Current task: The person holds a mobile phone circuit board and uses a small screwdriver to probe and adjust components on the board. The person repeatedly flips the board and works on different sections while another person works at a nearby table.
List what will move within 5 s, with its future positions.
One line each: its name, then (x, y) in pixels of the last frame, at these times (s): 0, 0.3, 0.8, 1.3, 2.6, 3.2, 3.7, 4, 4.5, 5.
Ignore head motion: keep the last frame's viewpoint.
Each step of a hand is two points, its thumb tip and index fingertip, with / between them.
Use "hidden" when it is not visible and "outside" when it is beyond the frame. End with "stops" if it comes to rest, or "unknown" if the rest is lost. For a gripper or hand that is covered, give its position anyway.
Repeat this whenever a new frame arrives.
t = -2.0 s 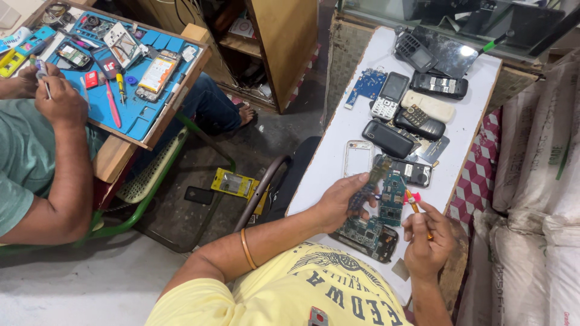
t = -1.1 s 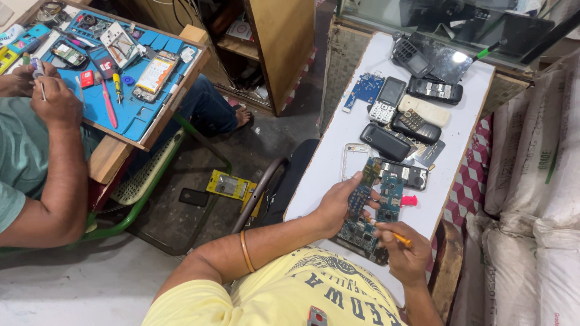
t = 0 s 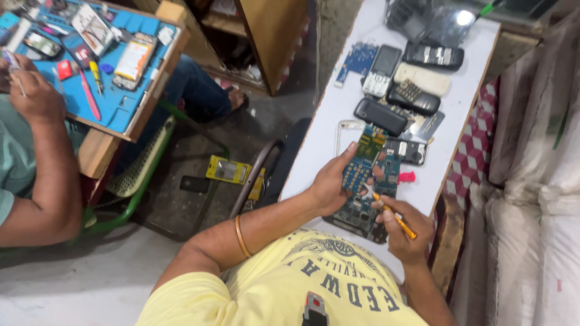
blue keypad phone circuit board: (364, 161) (366, 162) (375, 173) (377, 177) (374, 175) (372, 173) (368, 171) (363, 165) (358, 161) (362, 159)
small orange screwdriver: (394, 216) (392, 218) (400, 211) (389, 217) (394, 209) (390, 214) (388, 216) (386, 219) (407, 209) (409, 211)
left hand: (353, 145)/(383, 155) (356, 146)/(384, 158) (364, 155)/(391, 170) (367, 160)/(394, 175) (363, 158)/(390, 170) (360, 155)/(388, 166) (360, 153)/(388, 164) (353, 149)/(380, 159) (369, 172)/(374, 159) (374, 178)/(377, 163)
right hand: (388, 209)/(384, 196) (383, 213)/(379, 201) (395, 207)/(389, 195) (383, 215)/(375, 204) (389, 206)/(382, 195) (384, 212)/(378, 202) (382, 216)/(375, 206) (381, 219)/(373, 211) (405, 206)/(397, 194) (398, 206)/(398, 195)

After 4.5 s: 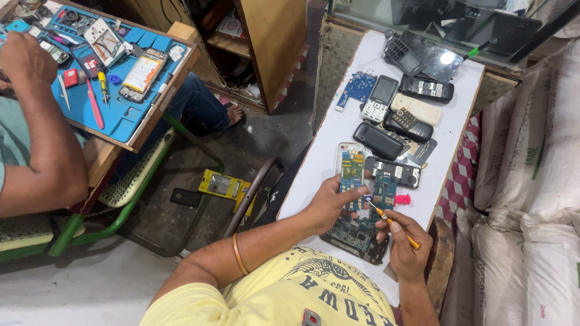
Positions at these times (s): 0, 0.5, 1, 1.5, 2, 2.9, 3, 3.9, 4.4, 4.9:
blue keypad phone circuit board: (353, 179) (356, 178) (367, 198) (369, 200) (372, 197) (373, 205) (372, 199) (367, 189) (371, 187) (362, 180)
small orange screwdriver: (398, 227) (399, 230) (399, 232) (395, 231) (391, 231) (402, 229) (409, 228) (391, 233) (423, 219) (419, 221)
left hand: (362, 190)/(367, 178) (367, 196)/(370, 182) (366, 184)/(381, 195) (360, 179)/(384, 197) (365, 181)/(385, 196) (370, 191)/(388, 209) (366, 183)/(386, 200) (360, 176)/(380, 188) (375, 203)/(373, 176) (355, 170)/(375, 172)
right hand: (396, 224)/(389, 212) (389, 224)/(389, 214) (391, 228)/(387, 219) (387, 228)/(384, 220) (385, 230)/(381, 223) (401, 224)/(396, 217) (406, 222)/(400, 212) (387, 230)/(380, 222) (419, 218)/(415, 205) (423, 223)/(410, 206)

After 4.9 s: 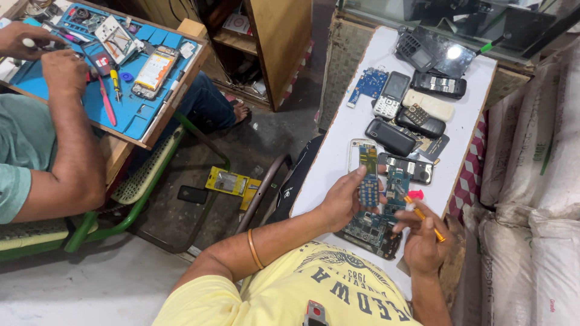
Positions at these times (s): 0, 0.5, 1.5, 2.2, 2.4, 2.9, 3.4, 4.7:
blue keypad phone circuit board: (368, 177) (377, 191) (385, 195) (396, 216) (373, 176) (374, 169) (385, 191) (407, 196)
small orange screwdriver: (425, 219) (410, 229) (424, 226) (427, 225) (419, 223) (405, 229) (421, 229) (426, 232)
left hand: (361, 168)/(381, 170) (369, 174)/(395, 185) (390, 206)/(391, 185) (385, 207)/(398, 205) (363, 168)/(374, 170) (362, 171)/(375, 169) (370, 186)/(381, 181) (283, 168)/(276, 152)
right hand: (429, 221)/(416, 204) (411, 226)/(398, 215) (421, 222)/(419, 210) (419, 214)/(419, 204) (418, 215)/(414, 206) (397, 225)/(400, 211) (414, 222)/(413, 211) (414, 217)/(411, 210)

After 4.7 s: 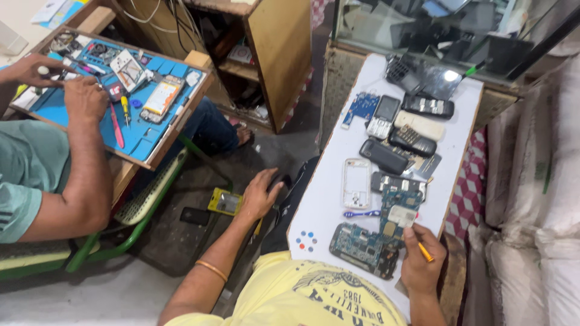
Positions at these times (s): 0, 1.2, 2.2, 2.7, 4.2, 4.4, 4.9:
left hand: (280, 184)/(273, 169) (280, 185)/(273, 174) (280, 184)/(273, 175) (280, 183)/(272, 173) (279, 183)/(273, 174) (279, 183)/(272, 173) (297, 169)/(297, 161)

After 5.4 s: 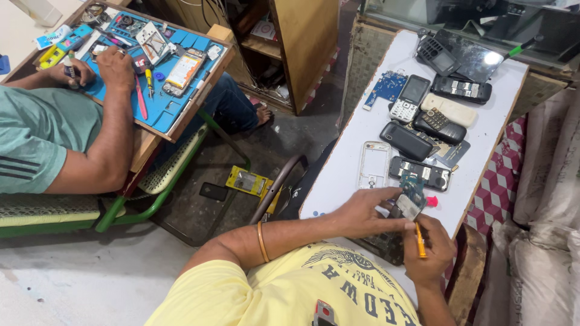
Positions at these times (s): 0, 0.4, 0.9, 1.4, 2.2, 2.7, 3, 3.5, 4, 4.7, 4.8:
blue keypad phone circuit board: (407, 205) (388, 193) (391, 204) (405, 212) (393, 193) (393, 197) (393, 204) (371, 168) (381, 184) (388, 206) (395, 202)
small orange screwdriver: (420, 237) (407, 233) (429, 230) (442, 234) (433, 236) (432, 238) (434, 239) (421, 236) (425, 230) (428, 240) (434, 238)
left hand: (407, 226)/(402, 189) (390, 188)/(398, 176) (387, 191)/(402, 204) (395, 212)/(402, 214) (391, 206)/(397, 179) (393, 216)/(406, 187) (393, 227)/(410, 197) (359, 161)/(390, 170) (368, 172)/(392, 197) (363, 159)/(363, 136) (338, 129)/(333, 95)
right hand: (407, 223)/(415, 218) (395, 226)/(403, 216) (416, 221)/(421, 208) (432, 219)/(431, 214) (419, 219)/(413, 215) (414, 221)/(415, 222) (417, 224)/(416, 223) (415, 233)/(408, 225) (417, 226)/(415, 218) (413, 226)/(414, 220) (418, 226)/(420, 220)

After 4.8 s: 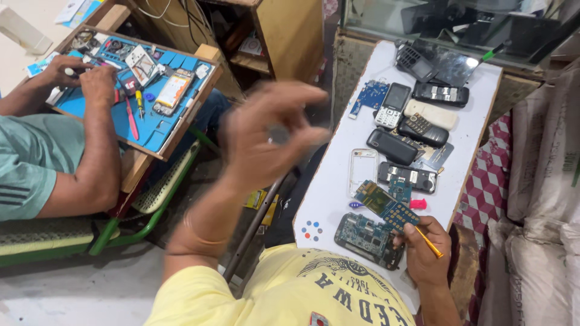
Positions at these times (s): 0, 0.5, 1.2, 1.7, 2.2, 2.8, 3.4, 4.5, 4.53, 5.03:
blue keypad phone circuit board: (386, 206) (389, 211) (393, 200) (397, 186) (381, 203) (387, 197) (386, 199) (395, 203) (395, 202) (392, 210)
small orange screwdriver: (426, 239) (426, 245) (429, 238) (427, 221) (415, 236) (408, 236) (410, 236) (416, 236) (416, 236) (415, 242)
left hand: (319, 138)/(312, 107) (254, 181)/(217, 135) (259, 187)/(215, 138) (362, 189)/(351, 154) (374, 198)/(380, 194) (377, 216)/(383, 199) (376, 214)/(382, 205) (376, 209)/(370, 197) (372, 221)/(369, 208) outside/(331, 325)
right hand: (410, 227)/(411, 222) (409, 230)/(410, 225) (412, 222)/(414, 217) (408, 208)/(409, 203) (400, 224)/(402, 219) (390, 226)/(398, 218) (392, 226)/(401, 218) (400, 224)/(406, 223) (400, 225)/(406, 222) (396, 231)/(406, 227)

